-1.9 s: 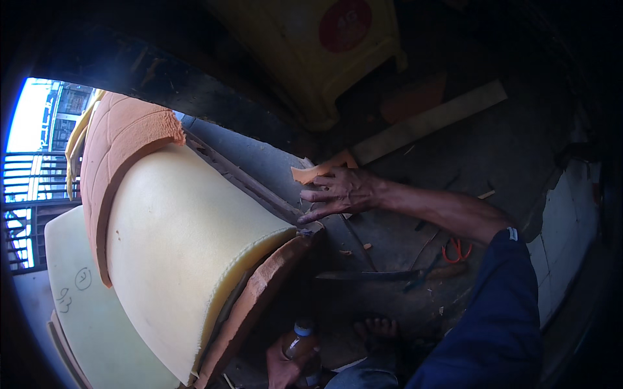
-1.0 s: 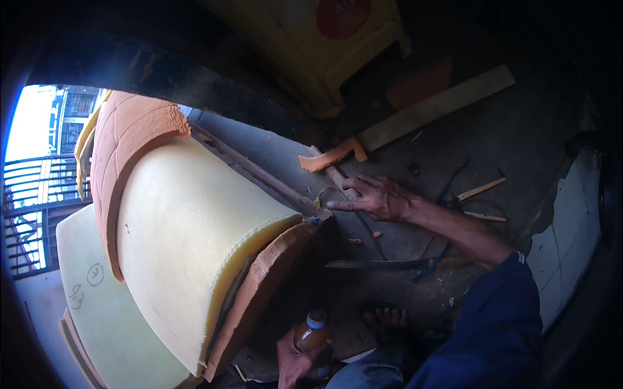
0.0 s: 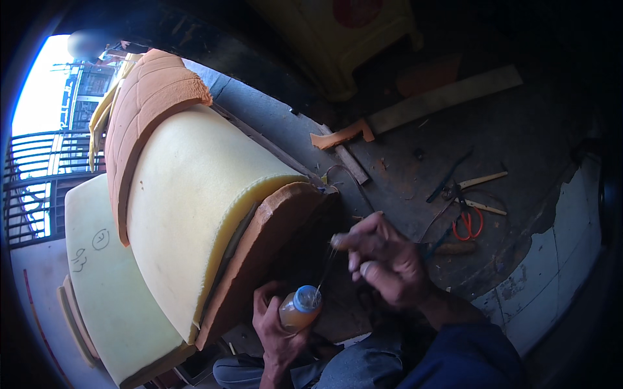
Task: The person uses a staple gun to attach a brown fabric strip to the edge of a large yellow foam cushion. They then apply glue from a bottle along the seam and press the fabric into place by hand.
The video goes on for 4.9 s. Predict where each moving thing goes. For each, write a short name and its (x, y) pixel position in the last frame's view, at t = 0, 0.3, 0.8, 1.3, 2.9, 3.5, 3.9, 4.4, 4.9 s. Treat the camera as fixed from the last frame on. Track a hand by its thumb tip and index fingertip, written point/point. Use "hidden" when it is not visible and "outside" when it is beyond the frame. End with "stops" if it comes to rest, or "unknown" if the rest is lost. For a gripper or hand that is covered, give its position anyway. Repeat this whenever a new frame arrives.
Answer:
glue bottle with blue cap: (298, 311) (284, 299) (339, 313) (345, 308) (288, 329) (219, 361) (217, 364) (223, 366) (226, 367)
long orange-brown foam strip: (245, 253) (248, 256) (289, 270) (284, 268) (254, 264) stops
left hand: (316, 310)/(292, 300) (301, 293)/(275, 288) (346, 315)/(329, 309) (352, 312)/(333, 302) (299, 332)/(279, 326) (232, 355)/(211, 354) (228, 359)/(211, 357) (236, 361)/(217, 360) (240, 362)/(220, 360)
right hand: (367, 267)/(335, 242) (397, 208)/(376, 162) (330, 166)/(322, 180) (310, 151)/(307, 165) (303, 344)/(263, 319) (293, 249)/(280, 182) (287, 224)/(285, 164) (265, 255)/(256, 192) (275, 250)/(291, 180)

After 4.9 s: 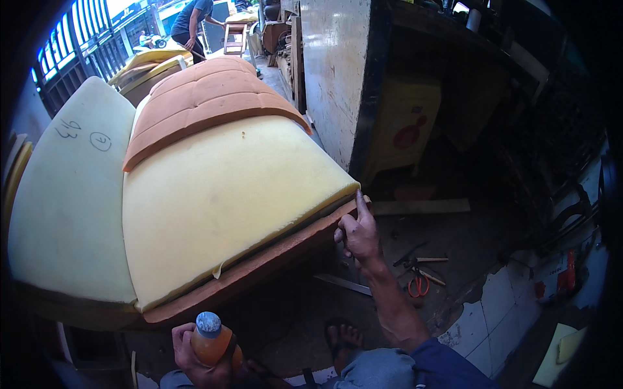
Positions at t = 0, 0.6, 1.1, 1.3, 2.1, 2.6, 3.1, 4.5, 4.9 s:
glue bottle with blue cap: (211, 343) (204, 313) (217, 317) (212, 317) (192, 317) (192, 314) (202, 313) (182, 327) (178, 328)
left hand: (236, 340)/(208, 332) (221, 325)/(197, 307) (229, 330)/(216, 316) (228, 325)/(213, 312) (214, 330)/(191, 312) (215, 328)/(191, 312) (223, 328)/(202, 308) (196, 336)/(176, 321) (195, 335)/(173, 321)
right hand: (337, 231)/(356, 199) (311, 277)/(297, 235) (258, 325)/(234, 279) (261, 336)/(227, 297) (325, 232)/(331, 198) (319, 237)/(329, 202) (294, 265)/(289, 228) (295, 258)/(296, 223) (318, 240)/(325, 207)

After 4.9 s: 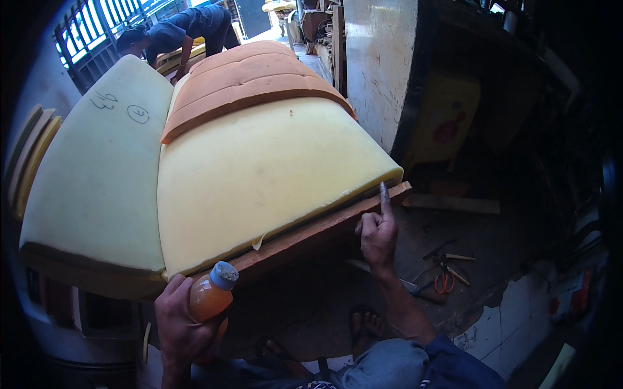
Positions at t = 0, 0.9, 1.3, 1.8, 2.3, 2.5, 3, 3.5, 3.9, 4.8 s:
glue bottle with blue cap: (209, 298) (226, 293) (224, 294) (169, 345) (234, 364) (232, 361) (240, 345) (236, 346) (231, 343) (243, 339)
left hand: (227, 307)/(205, 290) (237, 303)/(223, 289) (224, 306)/(215, 291) (183, 351)/(169, 350) (244, 367)/(230, 369) (244, 362)/(229, 365) (254, 348)/(235, 350) (250, 346)/(233, 350) (242, 342)/(230, 346) (258, 340)/(241, 343)
right hand: (359, 221)/(367, 191) (304, 272)/(283, 239) (275, 298)/(241, 257) (209, 278)/(181, 291) (190, 253)/(191, 270) (218, 250)/(217, 259) (291, 218)/(284, 230) (301, 262)/(260, 274) (258, 316)/(206, 312) (269, 236)/(263, 243)

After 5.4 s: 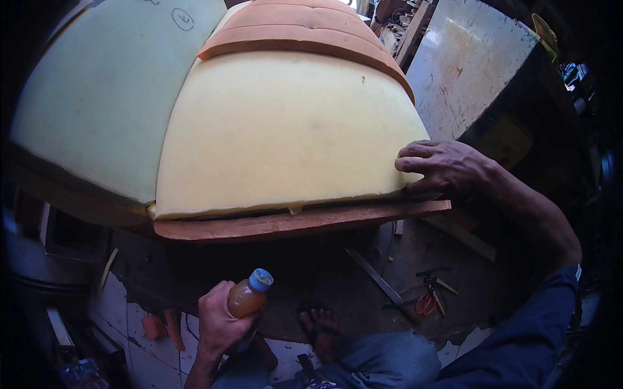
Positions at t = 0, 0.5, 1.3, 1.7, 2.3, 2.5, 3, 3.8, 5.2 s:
glue bottle with blue cap: (245, 298) (243, 304) (238, 308) (234, 307) (219, 312) (224, 311) (241, 301) (251, 297) (371, 263)
left hand: (262, 305)/(241, 300) (261, 310)/(239, 304) (256, 314)/(237, 310) (249, 311)/(235, 306) (240, 316)/(223, 309) (244, 317)/(227, 309) (257, 308)/(240, 302) (261, 305)/(245, 294) (348, 302)/(358, 253)
right hand: (430, 197)/(414, 191) (331, 203)/(308, 205) (423, 209)/(395, 211) (296, 299)/(250, 263) (177, 210)/(164, 219) (185, 211)/(187, 213) (339, 206)/(332, 204) (455, 190)/(433, 191) (351, 283)/(375, 247)

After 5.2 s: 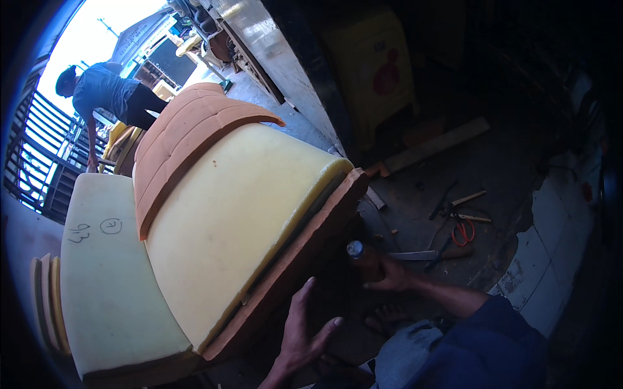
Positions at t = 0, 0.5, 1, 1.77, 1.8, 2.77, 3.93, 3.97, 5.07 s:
glue bottle with blue cap: (364, 263) (396, 192) (401, 196) stops
long orange-brown foam strip: (290, 263) (290, 263) (290, 263) (290, 263) (290, 263) (284, 285) (303, 277) (303, 278) (287, 284)
left hand: (342, 323)/(319, 284) outside (280, 318)/(232, 290) (221, 358)/(212, 356) (222, 358)/(214, 355) (220, 355)/(203, 342) (243, 362)/(227, 351) (242, 362)/(226, 351) (230, 352)/(215, 341)
right hand: (368, 287)/(362, 243) (386, 223)/(397, 196) (355, 295)/(339, 271) (297, 339)/(258, 338) (307, 345)/(269, 343) (247, 353)/(217, 348) (237, 368)/(216, 342) (237, 370)/(216, 342) (214, 375)/(204, 361)

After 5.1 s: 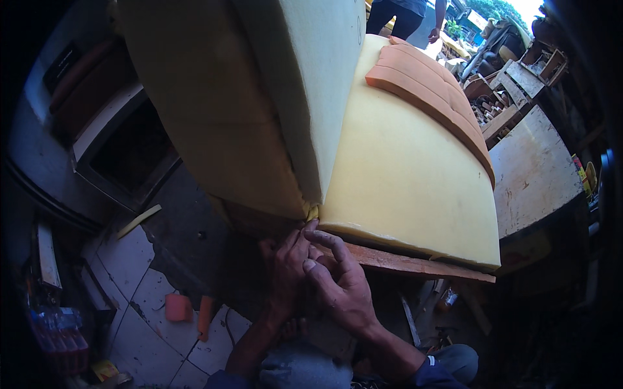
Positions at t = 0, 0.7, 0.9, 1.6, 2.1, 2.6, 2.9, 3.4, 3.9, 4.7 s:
long orange-brown foam strip: (394, 263) (407, 263) (406, 264) (380, 264) (376, 274) (392, 263) (376, 263) (366, 250) (446, 267) (435, 264)
left hand: (321, 253)/(315, 223) (330, 254)/(336, 229) (331, 254)/(336, 237) (320, 232)/(312, 216) (313, 237)/(310, 230) (318, 229)/(315, 220) (314, 236)/(306, 222) (312, 226)/(314, 208) (334, 251)/(319, 214) (387, 264)/(404, 231)
right hand: (308, 263)/(306, 233) (353, 221)/(346, 216) (344, 222)/(345, 221) (344, 233)/(342, 211) (326, 228)/(326, 208) (337, 216)/(343, 207) (328, 230)/(338, 218) (393, 243)/(397, 216) (457, 275)/(479, 245) (433, 262)/(438, 240)

